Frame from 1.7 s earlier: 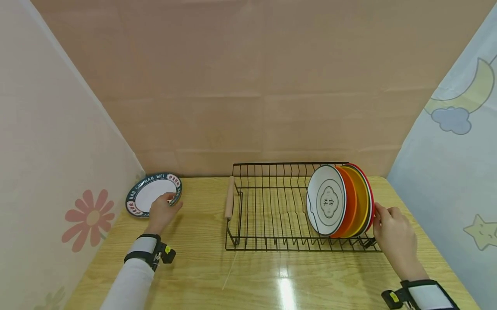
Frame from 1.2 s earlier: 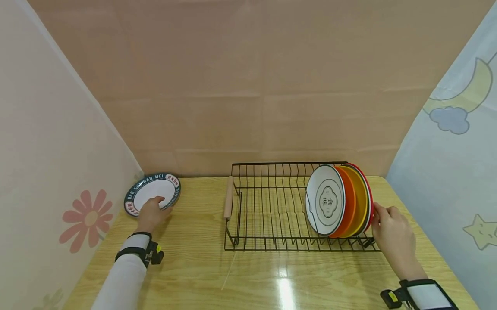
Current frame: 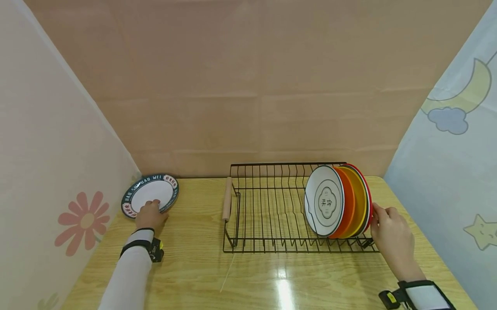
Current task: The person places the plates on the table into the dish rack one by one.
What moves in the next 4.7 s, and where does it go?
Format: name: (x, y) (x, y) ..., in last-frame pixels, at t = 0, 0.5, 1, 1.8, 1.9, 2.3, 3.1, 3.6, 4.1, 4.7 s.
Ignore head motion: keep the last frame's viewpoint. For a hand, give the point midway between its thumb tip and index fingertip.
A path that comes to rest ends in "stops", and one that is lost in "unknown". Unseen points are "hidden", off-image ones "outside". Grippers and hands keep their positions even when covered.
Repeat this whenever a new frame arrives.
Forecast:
white plate with dark teal lettered rim: (150, 195) (151, 195) (150, 195) (148, 193) (148, 193) (148, 194) (152, 194) (158, 191) (166, 188) (173, 184)
left hand: (163, 211) (162, 211) (161, 212) (159, 206) (158, 206) (156, 207) (154, 209) (159, 208) (165, 206) (171, 202)

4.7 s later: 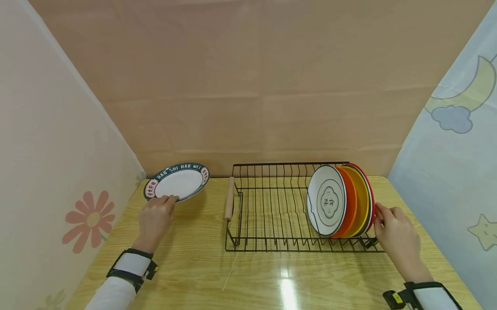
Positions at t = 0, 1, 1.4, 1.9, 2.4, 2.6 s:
white plate with dark teal lettered rim: (177, 183) (193, 180) (200, 179) (213, 182) (224, 187) (229, 190)
left hand: (175, 201) (190, 200) (197, 202) (208, 205) (219, 211) (224, 213)
right hand: (386, 213) (391, 206) (387, 200) (369, 197) (345, 195) (336, 194)

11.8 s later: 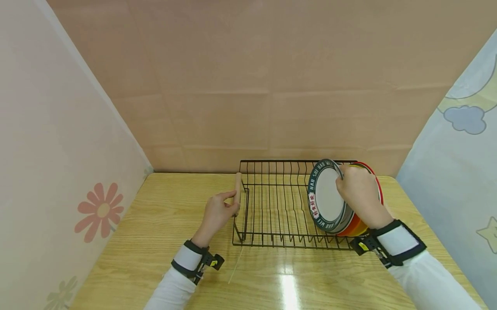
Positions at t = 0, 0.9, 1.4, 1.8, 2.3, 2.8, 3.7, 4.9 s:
white plate with dark teal lettered rim: (328, 195) (324, 199) (324, 199) (324, 198) (325, 198) (325, 198) (320, 198) (313, 200)
right hand: (347, 175) (344, 179) (340, 177) (338, 174) (339, 172) (341, 173) (329, 172) (315, 176)

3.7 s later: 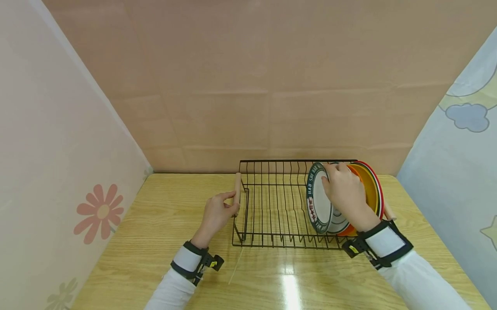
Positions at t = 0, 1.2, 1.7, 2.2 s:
right hand: (329, 171) (315, 175) (314, 175) (310, 179)

